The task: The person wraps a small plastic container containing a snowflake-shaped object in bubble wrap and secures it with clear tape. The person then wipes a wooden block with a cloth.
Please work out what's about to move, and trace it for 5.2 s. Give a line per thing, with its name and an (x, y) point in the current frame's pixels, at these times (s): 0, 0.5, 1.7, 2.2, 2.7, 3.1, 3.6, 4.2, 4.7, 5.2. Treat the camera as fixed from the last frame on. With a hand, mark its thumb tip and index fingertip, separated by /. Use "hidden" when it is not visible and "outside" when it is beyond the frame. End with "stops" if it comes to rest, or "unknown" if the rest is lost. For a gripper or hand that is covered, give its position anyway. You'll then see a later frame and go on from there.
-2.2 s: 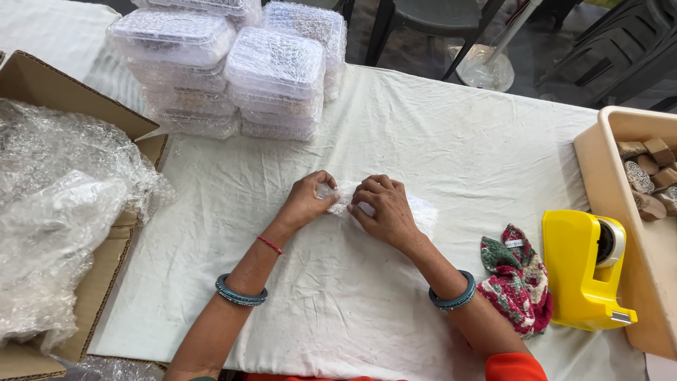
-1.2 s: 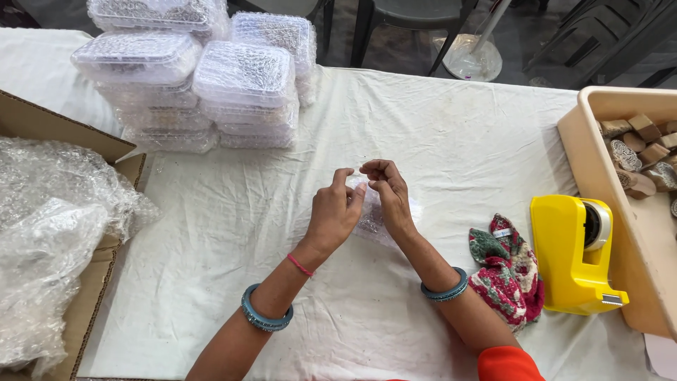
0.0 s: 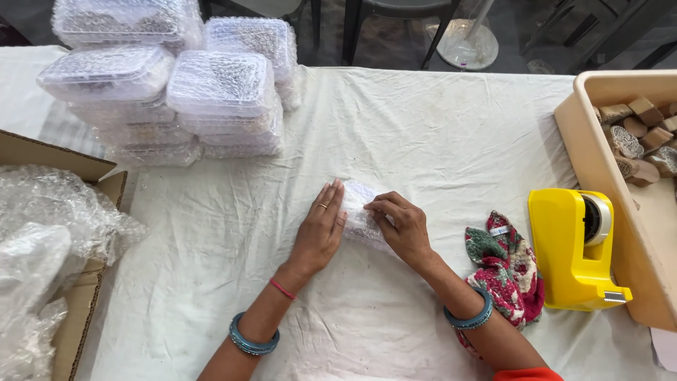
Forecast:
left hand: (346, 213)/(345, 189) (358, 215)/(351, 187) (365, 235)/(360, 206) (372, 234)/(348, 196) (320, 189)/(325, 194) (323, 189)/(329, 187) (315, 195)/(322, 186) (347, 206)/(330, 173) (381, 218)/(349, 179) (332, 213)/(332, 184)
right hand: (373, 214)/(367, 208) (404, 204)/(402, 191) (373, 192)/(372, 173) (359, 189)/(354, 186) (354, 195)/(349, 189) (340, 206)/(339, 198) (341, 214)/(336, 205) (354, 207)/(348, 187) (368, 192)/(373, 188) (369, 207)/(376, 211)

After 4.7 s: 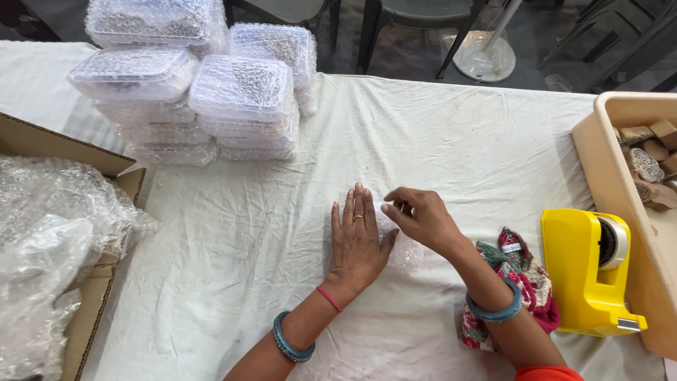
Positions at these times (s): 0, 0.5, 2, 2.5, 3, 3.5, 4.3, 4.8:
left hand: (394, 232)/(363, 191) (344, 225)/(346, 196) (378, 241)/(380, 223) (377, 243)/(379, 225) (376, 243)/(379, 224) (379, 245)/(384, 225) (373, 240)/(382, 233) (375, 240)/(380, 231)
right hand: (382, 206)/(387, 201) (381, 220)/(388, 224) (403, 255)/(402, 241) (404, 253)/(407, 247) (402, 253)/(406, 252) (397, 253)/(399, 236) (398, 254)/(390, 240) (396, 251)/(389, 228)

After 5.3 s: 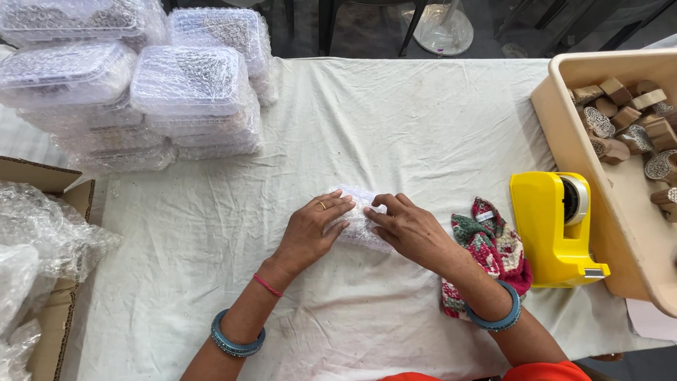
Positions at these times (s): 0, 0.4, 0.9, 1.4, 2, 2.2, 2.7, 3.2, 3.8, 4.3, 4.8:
strip of clear tape: hidden hidden hidden hidden (603, 239) (599, 270) (590, 280) (479, 246) (348, 205) (354, 205) hidden
left hand: (349, 225)/(355, 207) (350, 222)/(354, 212) (346, 222)/(352, 214) (345, 227)/(349, 215) (343, 224)/(347, 211) (343, 223)/(344, 212) (347, 222)/(347, 208) (340, 213)/(333, 190) (350, 219)/(332, 185) (351, 217)/(351, 197) (351, 220)/(356, 205)
right hand: (374, 230)/(366, 210) (374, 232)/(368, 211) (539, 234)/(537, 221) (594, 249)/(590, 247) (624, 260)/(614, 267) (610, 292)/(601, 299) (592, 286)/(585, 299) (535, 256)/(533, 259) (349, 203)/(365, 209) (358, 204)/(373, 206) (365, 213)/(377, 204)

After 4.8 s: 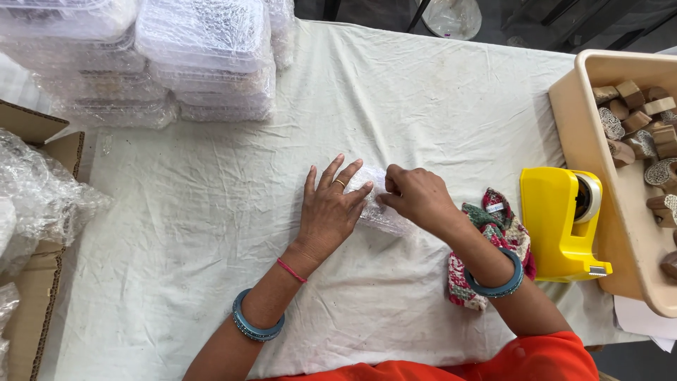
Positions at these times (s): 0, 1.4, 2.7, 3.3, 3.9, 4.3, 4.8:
strip of clear tape: hidden (599, 230) hidden (391, 214) (383, 209) stops
left hand: (365, 205)/(371, 189) (377, 219)/(361, 197) (401, 223)/(365, 204) (385, 212)/(366, 206) (379, 224)/(367, 207) (377, 235)/(367, 201) (384, 233)/(368, 199)
right hand: (379, 199)/(392, 190) (608, 249)/(601, 249) (531, 267)/(528, 260) (399, 219)/(400, 215) (389, 211)/(389, 207) stops

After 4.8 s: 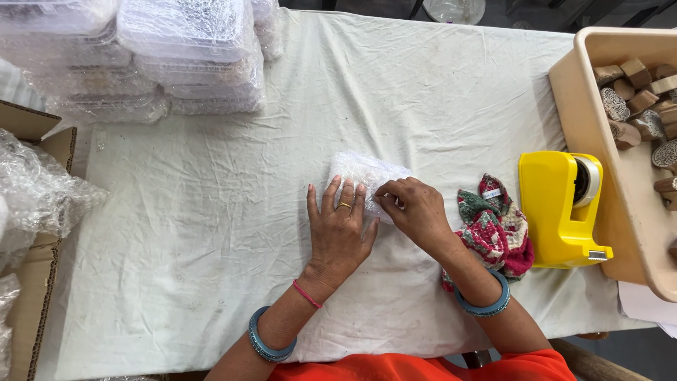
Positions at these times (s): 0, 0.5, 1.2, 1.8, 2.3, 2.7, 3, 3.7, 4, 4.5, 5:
small bubble-wrapped plastic container: (368, 185) (365, 184) (379, 186) (383, 166) (382, 170) (382, 167) (368, 173) (355, 177) (349, 174) (339, 142) outside
left hand: (377, 219)/(360, 185) (375, 221)/(368, 189) (364, 210)/(351, 176) (360, 182)/(341, 142) (370, 185)/(346, 150) (339, 193)/(356, 160) (342, 198)/(332, 148) (331, 157)/(315, 128) (297, 147)/(295, 126) (275, 148)/(297, 135) (292, 155)/(309, 149)
right hand: (379, 199)/(380, 196) (371, 196)/(394, 179) (422, 203)/(429, 193) (409, 186)/(424, 143) (406, 174)/(418, 148) (404, 189)/(409, 159) (408, 187)/(414, 157) (366, 197)/(371, 133) (367, 215)/(364, 134) (355, 183)/(367, 103) outside

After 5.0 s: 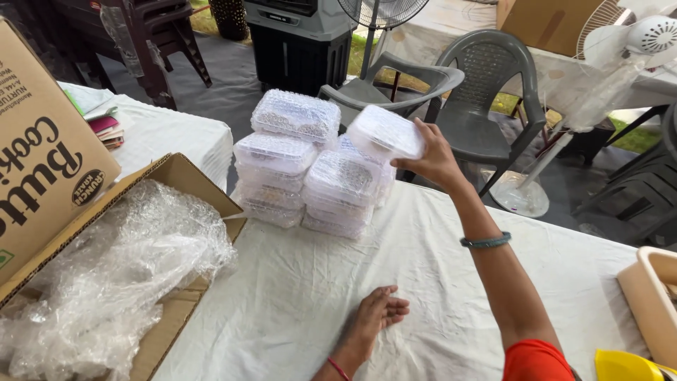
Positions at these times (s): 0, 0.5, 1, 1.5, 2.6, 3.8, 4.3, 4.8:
small bubble-wrapped plastic container: (386, 134) (367, 136) (367, 134) (366, 138) (438, 188) (418, 203) stops
left hand: (385, 291)/(397, 290) (391, 293)/(400, 292) (394, 293)/(403, 292) (394, 294)/(403, 292) (404, 302)/(409, 297) (417, 317)/(421, 310) (403, 317)/(405, 310) (405, 320)/(408, 311)
right hand: (390, 167)/(420, 118) (374, 163)/(392, 119) (378, 158)/(393, 114) (379, 166)/(402, 117) (446, 214)/(453, 178) (553, 364)/(552, 351) unknown

